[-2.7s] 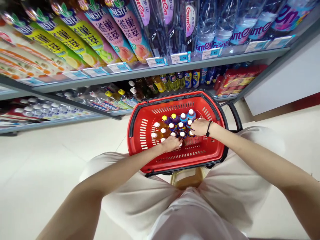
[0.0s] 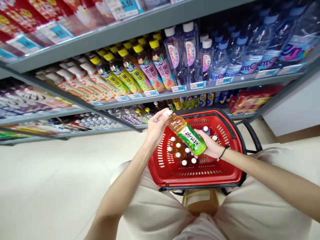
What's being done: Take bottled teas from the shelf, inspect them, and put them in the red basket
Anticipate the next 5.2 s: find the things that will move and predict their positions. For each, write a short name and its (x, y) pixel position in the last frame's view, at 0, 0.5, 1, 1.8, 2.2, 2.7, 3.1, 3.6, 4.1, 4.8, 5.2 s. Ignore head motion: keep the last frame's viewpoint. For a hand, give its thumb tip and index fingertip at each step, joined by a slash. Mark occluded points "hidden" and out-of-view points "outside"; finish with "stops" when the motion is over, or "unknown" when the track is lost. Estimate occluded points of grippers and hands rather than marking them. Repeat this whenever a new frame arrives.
green-label tea bottle with white cap: (186, 133) (181, 135) (181, 135) (182, 135) (180, 131) (180, 130) (180, 126) (177, 126) (176, 130) (176, 132) (173, 133)
left hand: (169, 115)/(167, 109) (161, 120)/(164, 111) (162, 121)/(166, 112) (163, 120)/(166, 113) (155, 116)/(158, 117) (156, 116)/(160, 117) (149, 118)/(157, 117) (145, 119)/(156, 114) (145, 118)/(156, 113) (143, 116)/(156, 111) (146, 117)/(156, 110)
right hand: (194, 130)/(185, 141) (188, 136)/(186, 142) (189, 137)/(185, 140) (189, 137)/(186, 141) (194, 129)/(185, 144) (195, 128)/(192, 146) (197, 125)/(191, 134) (193, 133)/(195, 124) (193, 145)/(192, 128) (193, 149)/(194, 129) (190, 152)/(191, 135)

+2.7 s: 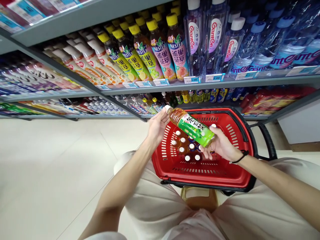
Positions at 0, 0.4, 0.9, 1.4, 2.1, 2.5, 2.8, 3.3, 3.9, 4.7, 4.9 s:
green-label tea bottle with white cap: (190, 126) (190, 122) (187, 121) (184, 126) (184, 128) (181, 128) (185, 129) (188, 126) (192, 121) stops
left hand: (165, 107)/(168, 109) (157, 109)/(165, 109) (153, 109)/(165, 105) (153, 109)/(165, 105) (151, 107)/(165, 102) (154, 108)/(165, 102) (161, 108)/(167, 103) (166, 109)/(172, 109) (164, 109)/(170, 109) (163, 108)/(168, 110) (163, 108)/(168, 109)
right hand: (209, 127)/(202, 145) (210, 123)/(201, 132) (205, 131)/(207, 122) (202, 144)/(203, 125) (201, 147)/(204, 127) (198, 150)/(200, 132) (199, 149)/(200, 134) (208, 134)/(204, 142) (214, 119)/(204, 137) (213, 120)/(210, 142) (213, 120)/(207, 141)

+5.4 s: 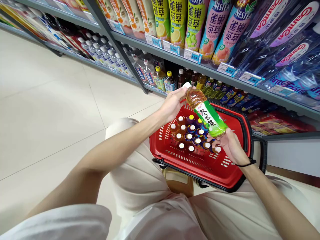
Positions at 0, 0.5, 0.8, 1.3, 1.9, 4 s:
left hand: (189, 85)/(194, 88) (188, 84)/(194, 85) (187, 83)/(195, 84) (190, 81)/(196, 84) (188, 81)/(192, 84) (197, 157)/(202, 154)
right hand: (225, 128)/(213, 132) (210, 138)/(216, 134) (210, 138)/(215, 134) (208, 140)/(215, 134) (214, 134)/(210, 130) (217, 146)/(215, 141)

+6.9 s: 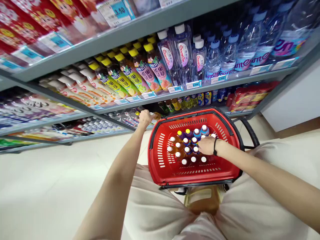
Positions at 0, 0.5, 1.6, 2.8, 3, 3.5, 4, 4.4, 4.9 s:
green-label tea bottle with white cap: (155, 117) (140, 117) (180, 131) (177, 123) (176, 122) (177, 126) (176, 127) (173, 126) (176, 124)
left hand: (155, 115)/(149, 115) (131, 107)/(124, 104) (168, 121)/(167, 120) (156, 114)/(162, 110) (155, 113)/(162, 108) (157, 113)/(163, 111) (160, 114)/(164, 114) (158, 116)/(162, 114) (167, 120)/(167, 112)
right hand: (199, 148)/(202, 149) (196, 126)/(193, 131) (188, 130)/(187, 141) (190, 131)/(193, 125) (188, 134)/(191, 122) (190, 140)/(192, 125) (189, 141)/(190, 126) (187, 138)/(189, 128) (190, 125)/(185, 139)

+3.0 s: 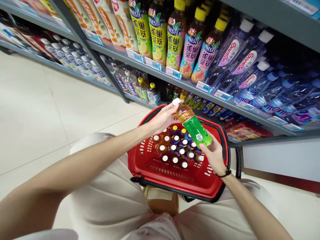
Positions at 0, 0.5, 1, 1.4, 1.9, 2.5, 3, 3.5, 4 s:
left hand: (181, 104)/(185, 101) (183, 105)/(186, 105) (183, 107)/(185, 109) (184, 110)/(184, 108) (188, 119)/(188, 109) (187, 115)/(188, 113) (187, 114)/(189, 113) stops
right hand: (199, 144)/(203, 131) (193, 149)/(204, 135) (192, 150)/(202, 136) (196, 147)/(198, 136) (206, 137)/(191, 146) (198, 145)/(195, 143) (206, 140)/(196, 147) (201, 144)/(197, 140) (207, 140)/(194, 146)

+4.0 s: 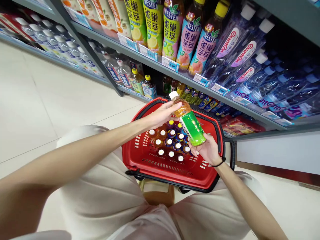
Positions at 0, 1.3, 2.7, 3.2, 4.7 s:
right hand: (203, 133)/(190, 139) (188, 140)/(187, 137) (188, 141)/(189, 137) (196, 135)/(190, 138) (191, 140)/(192, 133)

